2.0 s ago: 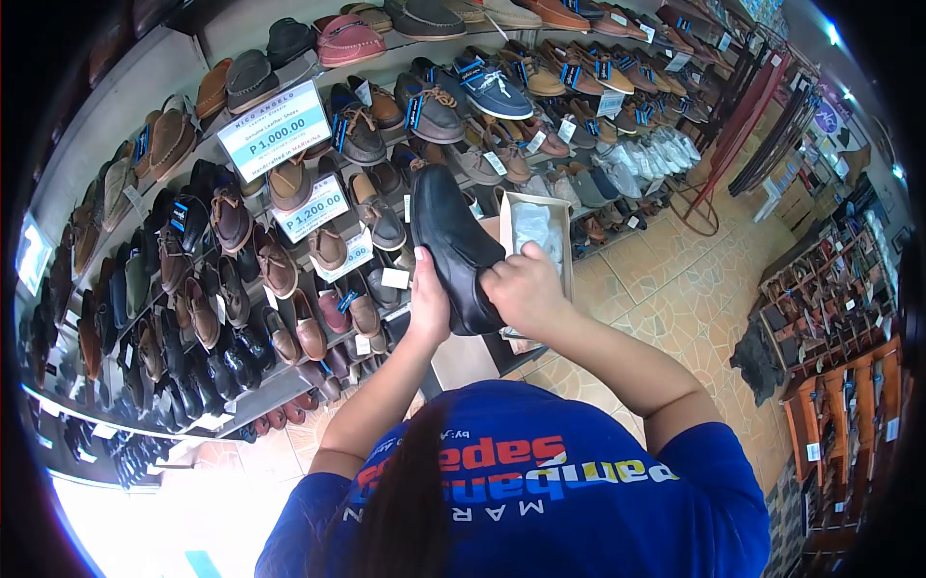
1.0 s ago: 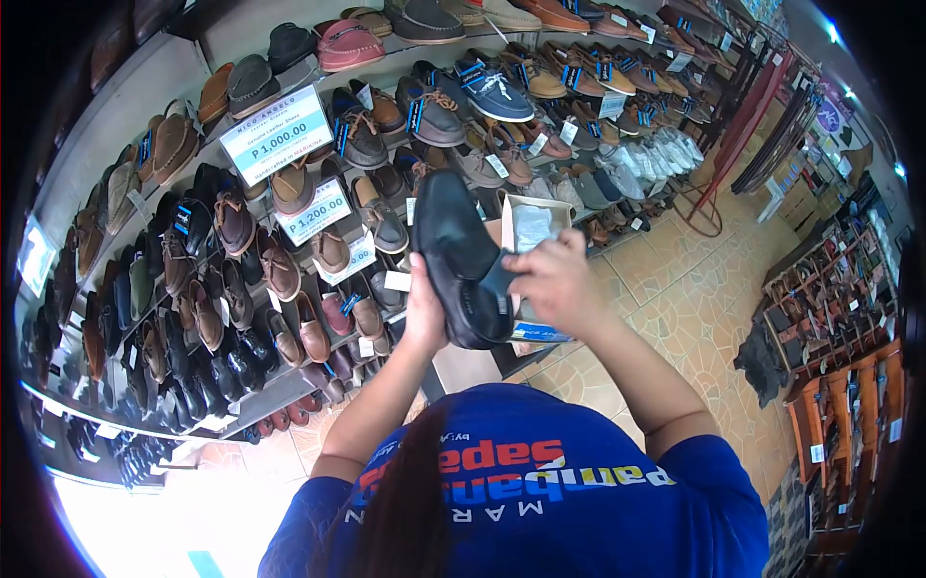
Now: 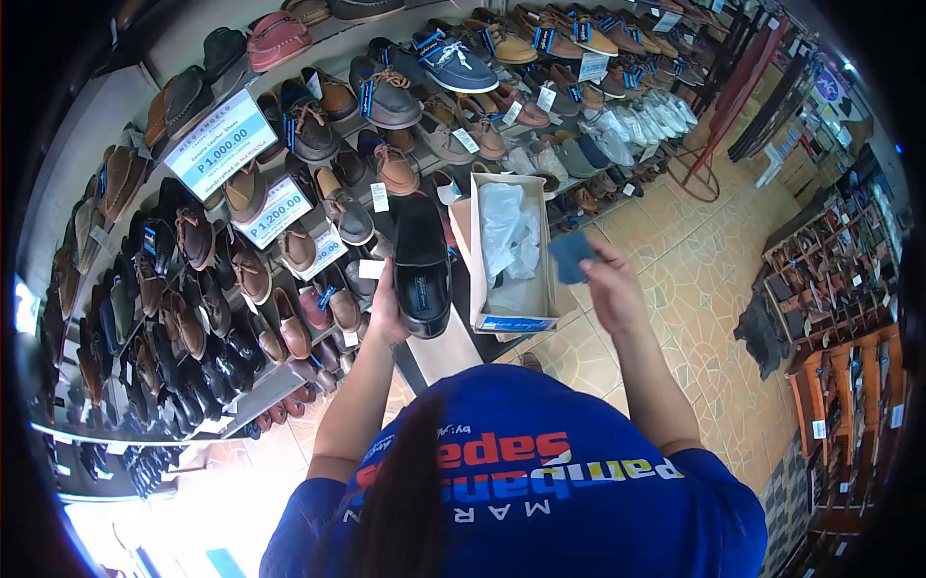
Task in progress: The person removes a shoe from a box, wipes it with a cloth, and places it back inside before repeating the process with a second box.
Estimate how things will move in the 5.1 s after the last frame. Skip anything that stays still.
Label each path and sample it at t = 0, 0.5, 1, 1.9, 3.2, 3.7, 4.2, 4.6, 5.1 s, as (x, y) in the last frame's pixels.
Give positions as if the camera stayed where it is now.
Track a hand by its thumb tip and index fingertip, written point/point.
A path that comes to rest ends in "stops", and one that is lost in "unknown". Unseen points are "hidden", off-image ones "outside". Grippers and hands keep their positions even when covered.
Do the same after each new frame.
black leather shoe: (421, 266) (437, 319) (436, 334) stops
black leather shoe: hidden hidden hidden (500, 230) (481, 211) (473, 221) (479, 163) (548, 109) (519, 142)
small dark blue cloth: (572, 257) (623, 225) (617, 210) (602, 213) (544, 176) (563, 166) (585, 153) (634, 137) (548, 142)
white tissue paper: (508, 234) (508, 234) (508, 234) (459, 233) (500, 263) stops
left hand: (386, 260)/(430, 263) (409, 316)/(419, 324) (435, 275)/(410, 259) (437, 265)/(397, 256) (481, 191)/(465, 196) (454, 193)/(457, 199) (476, 146)/(492, 128) (511, 111)/(534, 99) (429, 144)/(511, 132)
right hand: (582, 266)/(576, 238) (635, 226)/(627, 212) (629, 212)/(622, 202) (613, 215)/(606, 207) (545, 176)/(543, 172) (543, 181)/(542, 184) (595, 155)/(586, 151) (641, 146)/(631, 117) (568, 154)/(558, 131)

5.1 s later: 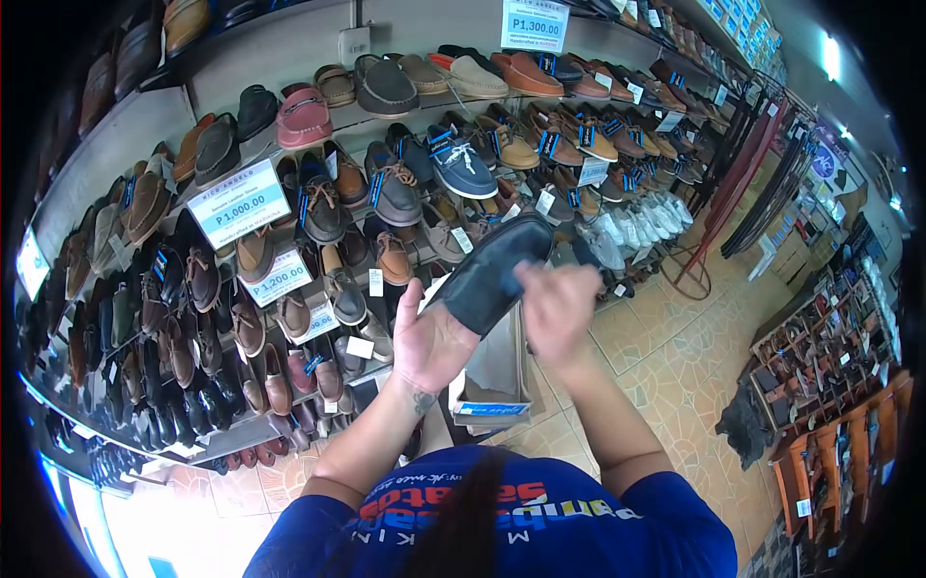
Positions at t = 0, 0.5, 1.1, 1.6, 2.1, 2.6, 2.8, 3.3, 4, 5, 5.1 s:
black leather shoe: (492, 275) (446, 302) (412, 328) (410, 341) (403, 341) (408, 343) (403, 343) (400, 291) (391, 257) (362, 259) (364, 266)
small dark blue cloth: (517, 277) (403, 342) (415, 345) (444, 318) (378, 375) (461, 292) (483, 273) (413, 356) (389, 317) (397, 353) (417, 326)
left hand: (412, 273)/(486, 265) (348, 313)/(444, 300) (457, 382)/(458, 355) (447, 386)/(451, 358) (459, 385)/(471, 356) (437, 391)/(447, 355) (437, 393)/(446, 354) (325, 309)/(376, 288) (325, 293)/(367, 267) (296, 290)/(344, 258) (299, 293)/(344, 261)
right hand: (534, 288)/(525, 270) (433, 365)/(406, 357) (457, 338)/(422, 340) (464, 331)/(438, 327) (409, 375)/(376, 372) (486, 304)/(465, 286) (496, 289)/(493, 268) (431, 366)/(422, 349) (418, 333)/(395, 315) (415, 363)/(404, 347) (435, 334)/(428, 310)

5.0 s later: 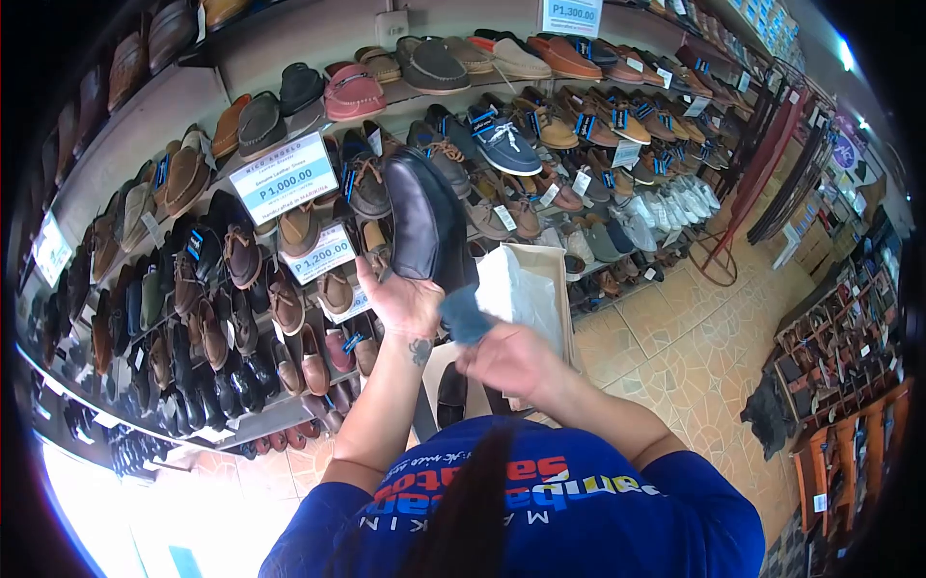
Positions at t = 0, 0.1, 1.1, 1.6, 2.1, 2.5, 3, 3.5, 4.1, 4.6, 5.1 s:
black leather shoe: (427, 224) (427, 231) (453, 289) (455, 298) (470, 300) (462, 270) (529, 235) (453, 340) (461, 354) (426, 351) (446, 344)
small dark blue cloth: (464, 315) (492, 283) (446, 306) (512, 280) (499, 277) (567, 278) (639, 265) (588, 264) hidden hidden hidden
left hand: (360, 253)/(411, 221) (362, 256)/(409, 225) (518, 336)/(518, 312) (494, 336)/(500, 314) (502, 339)/(521, 305) (517, 308)/(495, 312) (466, 247)/(489, 246) (424, 336)/(436, 334) (431, 358)/(451, 353) (405, 355)/(418, 356) (441, 345)/(445, 351)
right hand: (484, 324)/(471, 309) (511, 291)/(503, 269) (483, 312)/(452, 307) (530, 288)/(507, 276) (522, 299)/(502, 283) (580, 284)/(576, 262) (646, 266)/(646, 260) (591, 266)/(597, 261) (581, 267)/(586, 262) (634, 332)/(635, 326) (599, 314)/(602, 300)

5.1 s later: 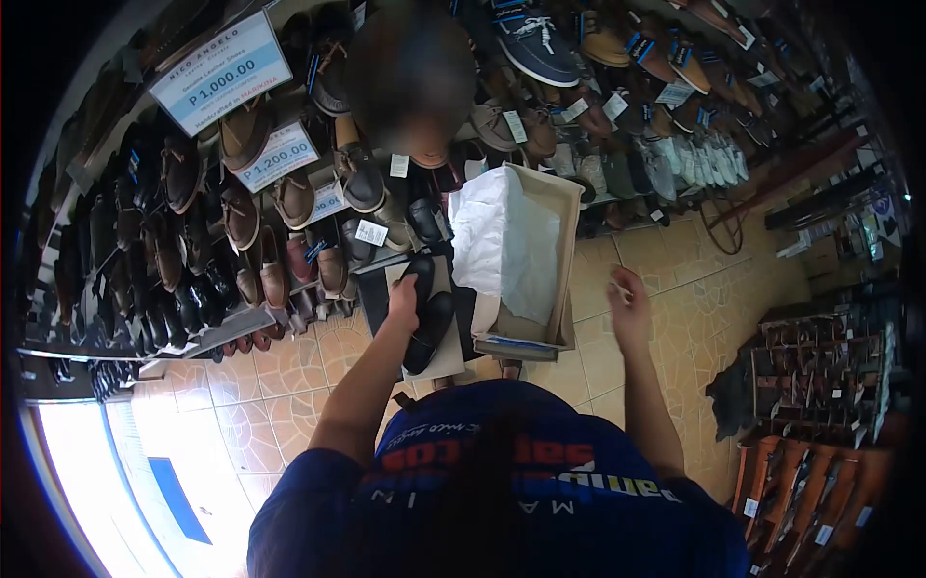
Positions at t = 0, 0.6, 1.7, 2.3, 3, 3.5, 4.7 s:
black leather shoe: (417, 280) (427, 311) stops
white tissue paper: (501, 243) (492, 231) (494, 260) (409, 248) (469, 201) (510, 218) (521, 253)
open cardboard shoe box: (527, 263) (523, 259) (582, 339) (597, 218) (548, 270) stops
left hand: (412, 273)/(416, 278) (452, 256)/(456, 263) (424, 273)/(402, 245) (359, 259)/(317, 226) (406, 272)/(323, 206) (443, 263)/(376, 231) (496, 326)/(458, 279)
right hand: (609, 287)/(616, 270) (530, 312)/(536, 289) (578, 361)/(581, 360) (569, 328)/(582, 325) (510, 262)/(488, 268) (582, 291)/(589, 251) (552, 294)/(561, 263)

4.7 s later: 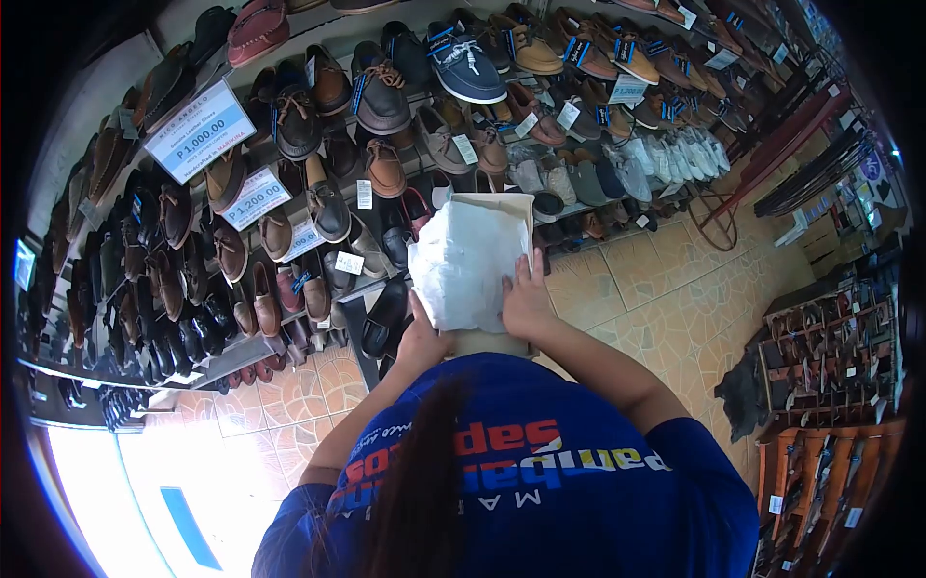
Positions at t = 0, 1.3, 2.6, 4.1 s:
black leather shoe: (383, 318) (383, 318) (471, 237) (478, 282)
white tissue paper: (466, 264) (457, 255) (447, 318) (435, 274)
left hand: (445, 334)/(408, 293) (469, 295)/(472, 259) (378, 294)/(423, 332) (410, 287)/(425, 277)
right hand: (505, 302)/(512, 271) (502, 292)/(503, 253) (488, 255)/(457, 253) (496, 257)/(517, 253)

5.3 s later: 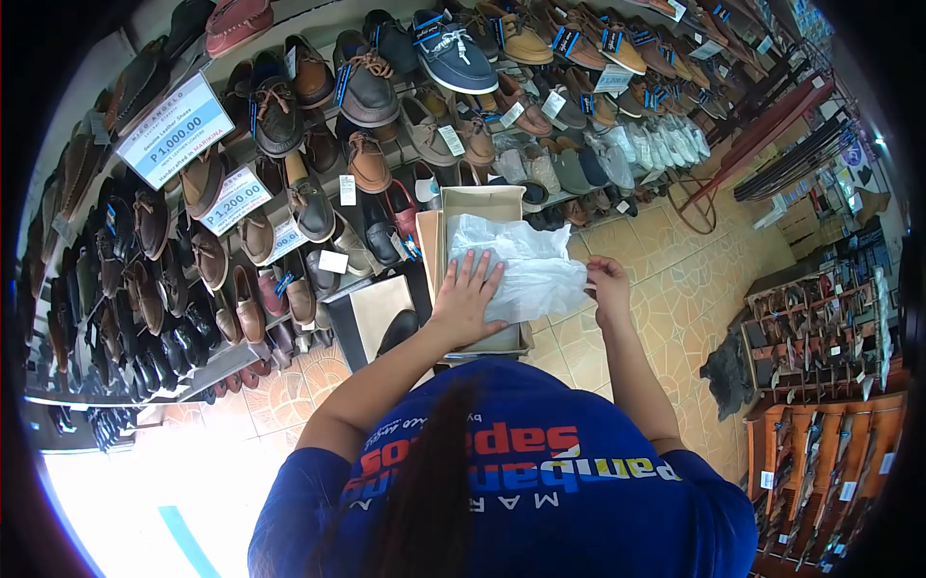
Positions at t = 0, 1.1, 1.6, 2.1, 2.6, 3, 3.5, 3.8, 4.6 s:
black leather shoe: (396, 334) (396, 334) (396, 334) (396, 334) (396, 344) (384, 338) (450, 251) (495, 252) (498, 253)
white tissue paper: (521, 270) (498, 264) (492, 259) (485, 275) (471, 277) (479, 275) (501, 270) (479, 291) (524, 261)
left hand: (505, 316)/(499, 262) (519, 324)/(516, 310) (504, 302)/(508, 253) (414, 290)/(407, 267) (378, 339)/(379, 348) (353, 337)/(368, 335) (430, 237)/(425, 179) (481, 235)/(480, 187) (446, 247)/(475, 239)
right hand: (587, 272)/(590, 256) (540, 194)/(540, 189) (506, 301)/(498, 261) (519, 289)/(513, 258) (489, 301)/(497, 278) (503, 292)/(507, 270) (519, 281)/(516, 246) (528, 281)/(531, 233) (530, 278)/(527, 238)

